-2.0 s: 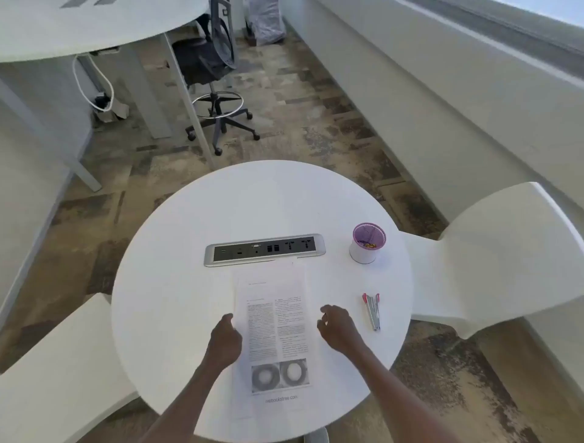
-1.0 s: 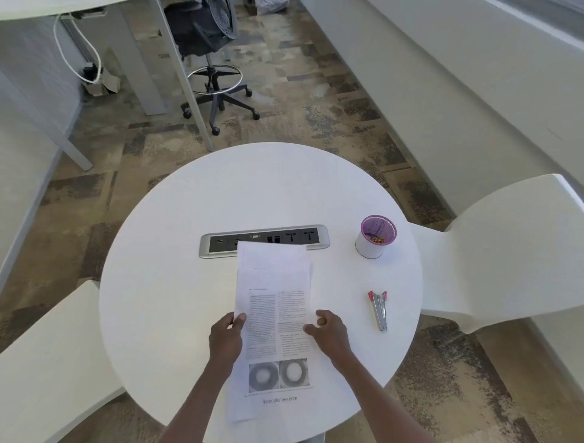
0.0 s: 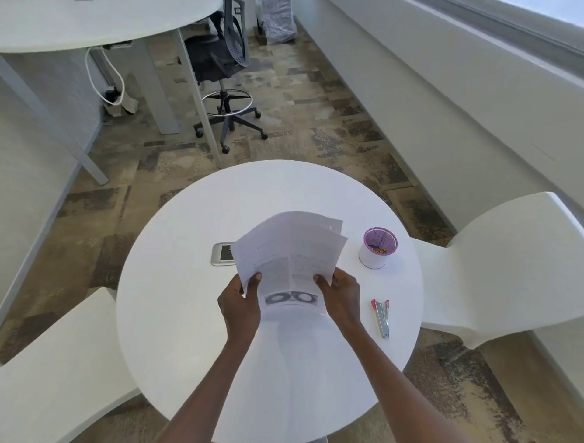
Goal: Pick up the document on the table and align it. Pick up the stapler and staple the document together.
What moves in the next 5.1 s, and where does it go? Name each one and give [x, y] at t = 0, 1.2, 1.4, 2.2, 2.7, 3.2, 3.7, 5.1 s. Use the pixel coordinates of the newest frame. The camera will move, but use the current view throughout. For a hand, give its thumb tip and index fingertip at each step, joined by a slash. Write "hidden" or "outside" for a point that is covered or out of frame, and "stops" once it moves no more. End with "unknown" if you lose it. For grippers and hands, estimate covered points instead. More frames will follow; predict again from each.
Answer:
printed paper document: [289, 260] [289, 254] [288, 251] [279, 274] [293, 263] [295, 268] [293, 277] [292, 277]
left hand: [255, 274]/[256, 290] [249, 243]/[256, 252] [250, 242]/[254, 260] [267, 281]/[270, 266] [271, 273]/[283, 282] [289, 277]/[287, 276] [285, 287]/[278, 287] [288, 291]/[284, 287]
right hand: [318, 277]/[317, 279] [324, 262]/[325, 261] [316, 262]/[324, 251] [289, 270]/[294, 273] [292, 266]/[299, 262] [298, 274]/[303, 269] [323, 285]/[328, 287] [381, 318]/[386, 316]

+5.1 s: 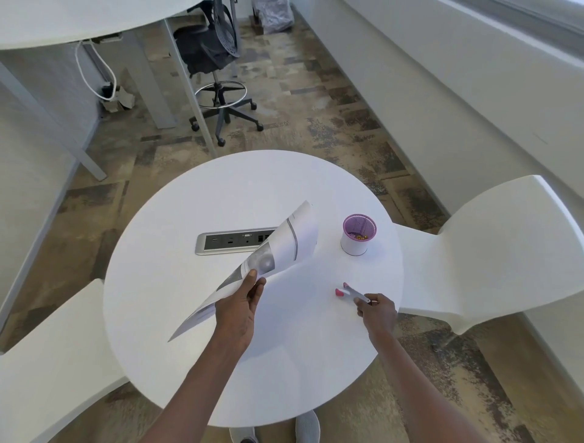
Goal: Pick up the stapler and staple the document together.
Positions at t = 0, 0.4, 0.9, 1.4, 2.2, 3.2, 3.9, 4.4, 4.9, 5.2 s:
printed paper document: [260, 262] [256, 257] [254, 247] [248, 247] [239, 250] [237, 235] [248, 232] [247, 220] [238, 238] [236, 236]
small silver and red stapler: [354, 294] [348, 287] [343, 286] [307, 280] [256, 266] [243, 256] [258, 251] [263, 253] [257, 245] [253, 247]
left hand: [256, 275]/[254, 272] [251, 269]/[250, 266] [247, 258]/[246, 255] [245, 258]/[244, 255] [242, 257]/[244, 247] [237, 248]/[238, 237] [248, 245]/[252, 238] [245, 241]/[249, 232] [244, 238]/[249, 231] [239, 237]/[239, 228]
right hand: [358, 302]/[362, 301] [361, 291]/[363, 286] [351, 266]/[345, 268] [309, 269]/[305, 269] [263, 265]/[258, 259] [249, 250]/[245, 251] [262, 248]/[259, 246] [267, 237]/[259, 242] [264, 244]/[257, 237] [261, 247]/[257, 231]

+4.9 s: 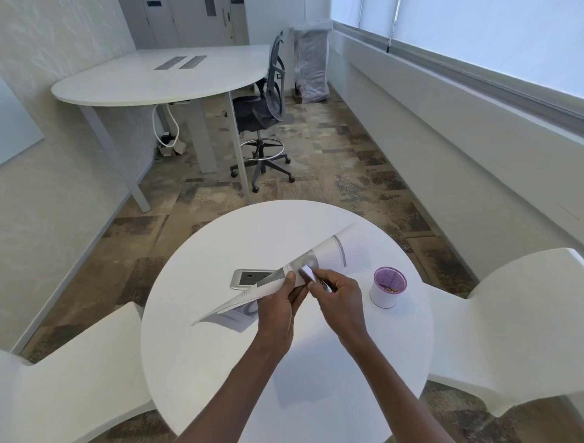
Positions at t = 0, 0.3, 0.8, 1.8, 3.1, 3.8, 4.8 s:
printed paper document: [287, 274] [285, 272] [280, 282] [283, 270] [308, 264] [316, 263] [319, 267]
small silver and red stapler: [315, 279] [313, 280] [297, 283] [328, 283] [334, 264] [330, 251] [335, 248]
left hand: [293, 275]/[296, 269] [289, 273]/[288, 266] [284, 279]/[291, 276] [284, 275]/[288, 271] [295, 240]/[298, 249] [305, 236]/[309, 227] [308, 233]/[315, 225]
right hand: [311, 282]/[305, 275] [308, 284]/[306, 269] [302, 292]/[290, 274] [308, 270]/[316, 281] [332, 242]/[328, 246] [322, 249]/[325, 233] [321, 244]/[329, 228]

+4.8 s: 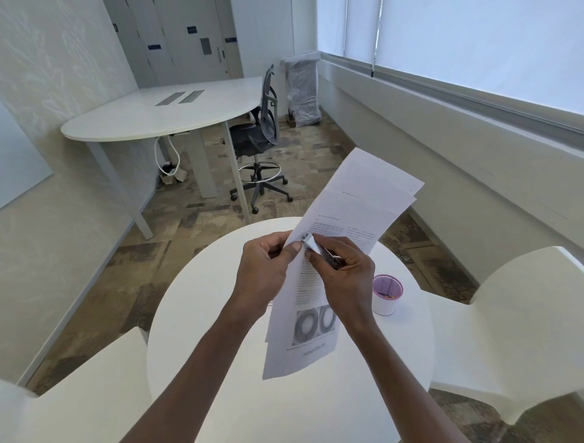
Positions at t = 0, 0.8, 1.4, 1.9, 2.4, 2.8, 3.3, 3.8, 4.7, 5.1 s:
printed paper document: [310, 269] [304, 273] [308, 266] [310, 262] [310, 270] [310, 293] [284, 313] [278, 343] [294, 347] [296, 345]
small silver and red stapler: [322, 251] [318, 255] [323, 246] [325, 243] [327, 243] [324, 259] [314, 314] [294, 334] [310, 335] [312, 332]
left hand: [298, 240]/[304, 232] [290, 232]/[297, 238] [295, 228]/[303, 236] [303, 225]/[309, 226] [305, 229]/[315, 232] [301, 249]/[305, 252] [281, 285]/[282, 296] [283, 317]/[283, 322] [304, 330]/[306, 333] [309, 329]/[313, 331]
right hand: [310, 248]/[315, 234] [309, 255]/[312, 239] [313, 248]/[316, 230] [317, 244]/[319, 227] [316, 247]/[319, 227] [313, 261]/[315, 246] [309, 309]/[311, 306] [291, 323]/[289, 328] [310, 331]/[312, 335] [312, 328]/[315, 338]

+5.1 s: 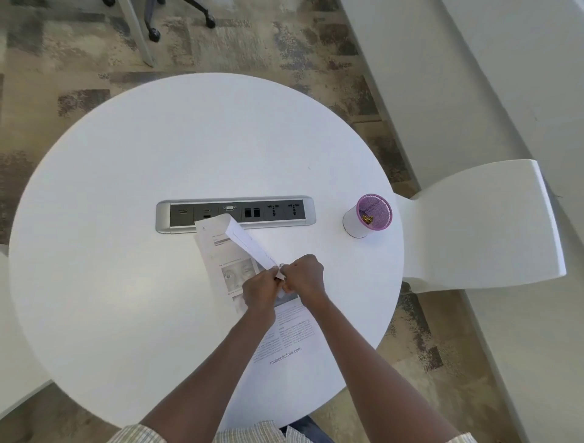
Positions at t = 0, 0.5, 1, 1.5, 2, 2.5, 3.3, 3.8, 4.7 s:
small silver and red stapler: [283, 274] [283, 270] [280, 269] [284, 284] [285, 275] [315, 269] [290, 287] [287, 285] [292, 293]
left hand: [278, 270]/[284, 274] [280, 275]/[283, 277] [277, 274]/[281, 278] [272, 274]/[279, 279] [272, 273]/[278, 277] [274, 276]/[279, 280] [273, 278]/[281, 285] [274, 278]/[285, 287] [271, 283]/[279, 297]
right hand: [284, 270]/[287, 281] [283, 272]/[284, 284] [282, 276]/[282, 286] [285, 279]/[280, 284] [287, 273]/[294, 285] [318, 274]/[314, 274] [288, 280]/[289, 285] [288, 277]/[286, 287] [289, 283]/[298, 292]

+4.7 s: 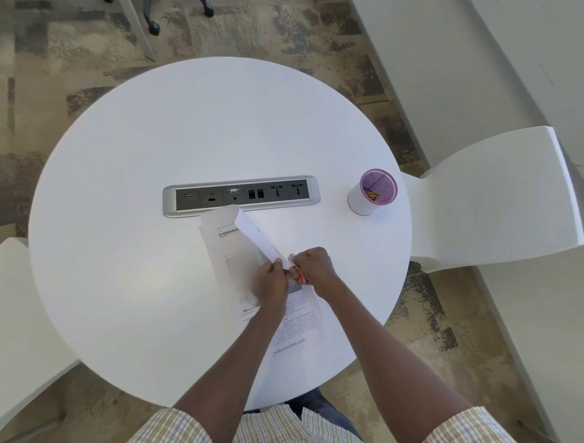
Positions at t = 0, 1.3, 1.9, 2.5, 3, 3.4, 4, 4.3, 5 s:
printed paper document: [262, 279] [263, 280] [262, 280] [264, 284] [267, 287] stops
small silver and red stapler: [297, 269] [293, 262] [293, 262] [294, 262] [298, 273] [298, 262] [296, 255] [290, 256] [333, 249]
left hand: [277, 262]/[286, 275] [273, 256]/[274, 272] [273, 258]/[276, 272] [277, 261]/[275, 279] [279, 265]/[283, 275] [282, 266]/[286, 276] [281, 269]/[286, 274] [280, 271]/[280, 284] [262, 267]/[261, 281]
right hand: [295, 260]/[303, 268] [290, 264]/[291, 260] [293, 267]/[291, 260] [292, 261]/[293, 265] [294, 265]/[295, 273] [295, 264]/[302, 277] [292, 270]/[305, 268] [287, 271]/[300, 268] [334, 255]/[330, 265]

